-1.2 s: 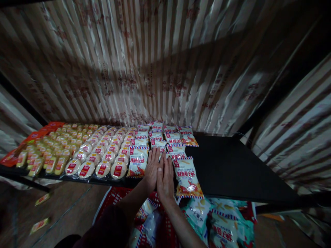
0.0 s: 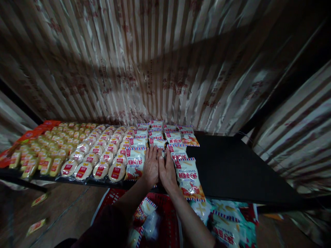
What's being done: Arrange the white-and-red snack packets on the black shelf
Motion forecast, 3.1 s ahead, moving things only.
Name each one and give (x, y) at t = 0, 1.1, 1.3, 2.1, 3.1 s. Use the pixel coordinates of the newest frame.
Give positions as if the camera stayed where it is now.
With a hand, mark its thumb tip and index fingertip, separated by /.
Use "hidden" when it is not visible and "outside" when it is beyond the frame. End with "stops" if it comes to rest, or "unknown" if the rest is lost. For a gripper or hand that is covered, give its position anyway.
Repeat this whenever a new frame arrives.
left hand: (161, 160)/(160, 149) (185, 190)/(186, 172) (183, 186)/(183, 169) (182, 182)/(179, 164) (182, 181)/(181, 164)
right hand: (161, 156)/(165, 148) (192, 167)/(191, 162) (190, 164)/(191, 158) (191, 149)/(184, 144) (191, 147)/(184, 143)

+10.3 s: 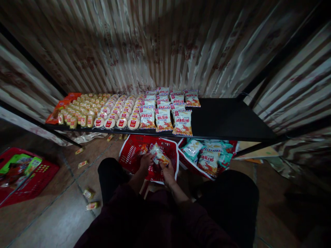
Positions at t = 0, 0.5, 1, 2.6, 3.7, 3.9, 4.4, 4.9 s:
white-and-red snack packet: (159, 156) (150, 157) (151, 159) (159, 154) (156, 158) (156, 157) (155, 148) (180, 133)
left hand: (151, 152)/(152, 152) (151, 156)/(153, 153) (150, 159)/(155, 157) (152, 155)/(151, 153) (153, 158)/(152, 159) (153, 157)/(152, 157) (153, 151)/(152, 151) (176, 133)/(175, 133)

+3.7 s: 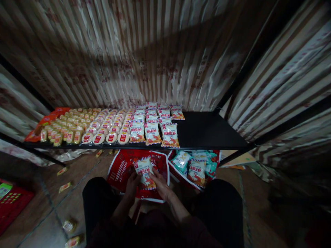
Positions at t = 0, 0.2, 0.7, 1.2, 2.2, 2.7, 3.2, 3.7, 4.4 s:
white-and-red snack packet: (146, 173) (146, 172) (145, 162) (168, 146) (199, 131) (195, 125) (196, 122) (191, 120) (188, 116)
left hand: (143, 174)/(143, 174) (143, 172)/(143, 172) (143, 166)/(142, 166) (163, 147)/(162, 147) (194, 132)/(193, 132) (187, 127)/(189, 128) (187, 124)/(188, 123) (184, 124)/(183, 123) (187, 122)/(181, 117)

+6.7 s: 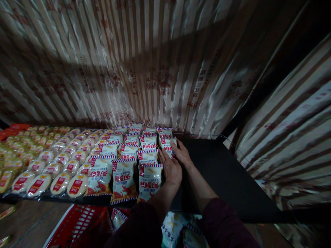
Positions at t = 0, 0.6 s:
left hand: (172, 160)/(164, 149) (183, 178)/(175, 163)
right hand: (172, 142)/(175, 139) (188, 157)/(187, 153)

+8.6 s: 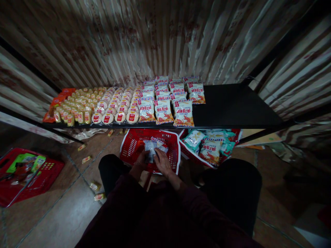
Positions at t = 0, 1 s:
white-and-red snack packet: (151, 150) (158, 148)

